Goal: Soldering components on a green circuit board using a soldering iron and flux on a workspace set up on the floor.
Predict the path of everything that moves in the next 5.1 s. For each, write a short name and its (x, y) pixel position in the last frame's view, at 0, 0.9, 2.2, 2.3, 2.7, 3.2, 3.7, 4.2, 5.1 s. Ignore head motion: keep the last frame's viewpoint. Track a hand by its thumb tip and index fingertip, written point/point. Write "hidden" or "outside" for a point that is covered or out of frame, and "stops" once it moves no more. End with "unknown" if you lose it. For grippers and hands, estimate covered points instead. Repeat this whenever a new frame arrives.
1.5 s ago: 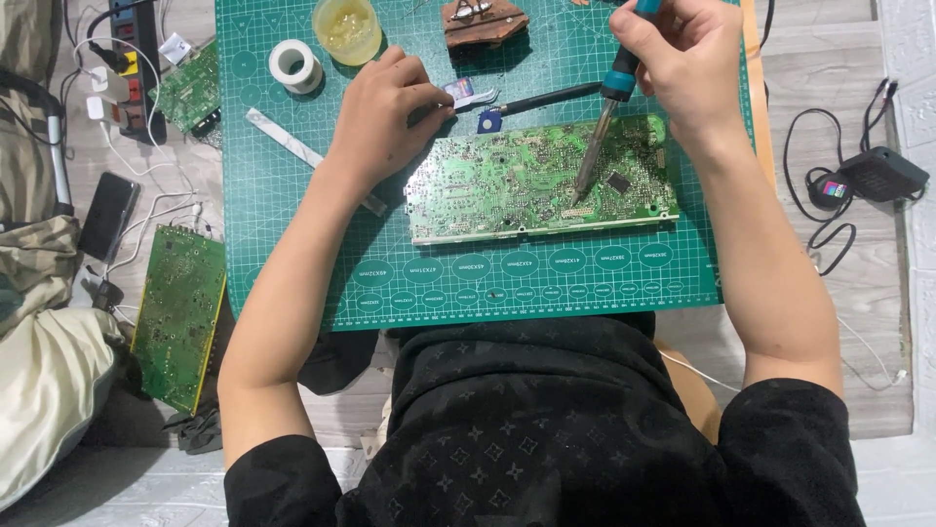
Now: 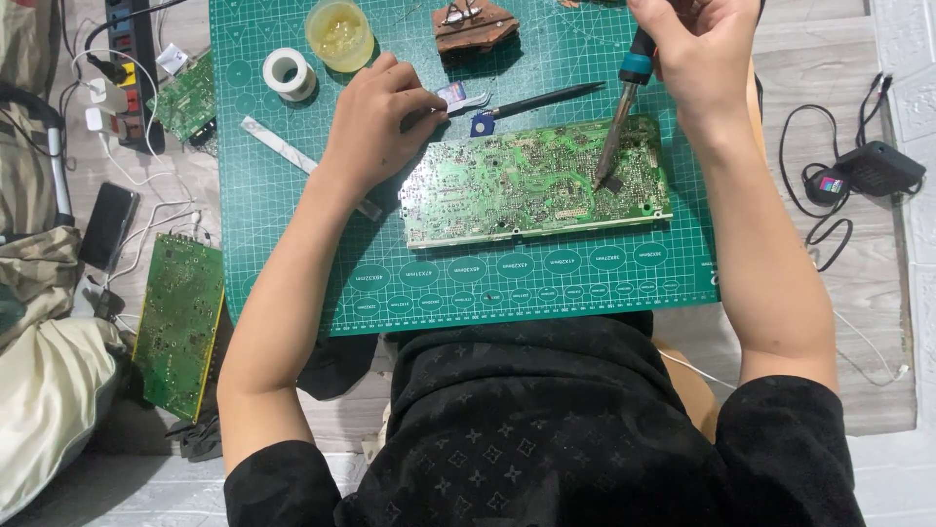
teal soldering iron: (639, 60) (636, 61) (651, 49) (650, 48) (650, 49) (656, 45) (673, 49) stops
right hand: outside/(642, 6) outside outside outside outside outside outside outside/(686, 11) outside/(682, 12)

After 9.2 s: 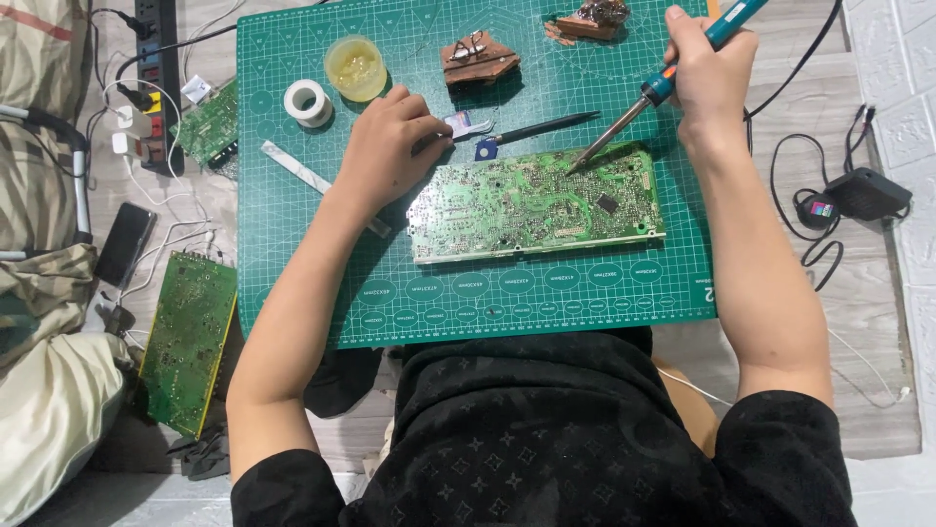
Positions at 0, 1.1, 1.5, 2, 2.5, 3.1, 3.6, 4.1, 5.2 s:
teal soldering iron: (664, 83) (667, 78) (670, 58) (641, 45) (624, 40) stops
right hand: (678, 13)/(676, 50) (684, 6)/(679, 48) outside/(686, 39) (677, 1)/(676, 23) (649, 15)/(652, 22) (648, 16)/(651, 18) (664, 28)/(648, 22) (669, 13)/(654, 13) (672, 9)/(650, 21)

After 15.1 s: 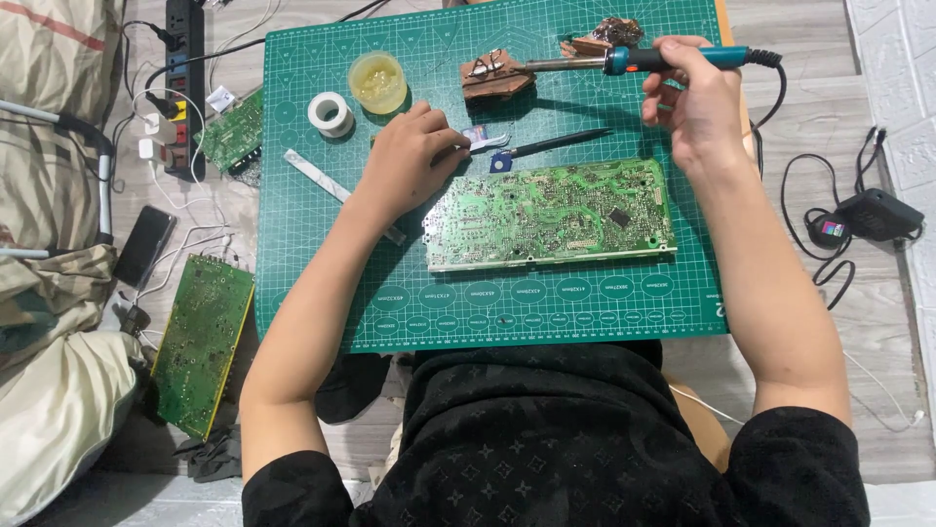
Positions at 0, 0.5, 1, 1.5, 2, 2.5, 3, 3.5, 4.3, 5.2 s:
teal soldering iron: (626, 60) (626, 63) (632, 63) (644, 52) (640, 50) stops
curved metal tweezers: (468, 146) (467, 147) (468, 146) (467, 147) (467, 148) (470, 152) (472, 150) (471, 150) (472, 150) (384, 78)
left hand: (463, 152)/(461, 145) (462, 150)/(459, 143) (461, 151)/(460, 143) (463, 153)/(462, 143) (462, 154)/(461, 146) (462, 157)/(462, 145) (462, 157)/(464, 144) (461, 157)/(465, 144) (460, 157)/(464, 145) (393, 85)/(402, 71)
right hand: (673, 45)/(658, 39) (674, 62)/(661, 45) (678, 76)/(674, 55) (694, 31)/(684, 29) (691, 26)/(665, 34) (678, 33)/(657, 35) (675, 33)/(655, 35) (672, 34)/(652, 35) (680, 32)/(657, 34) (679, 30)/(658, 32)

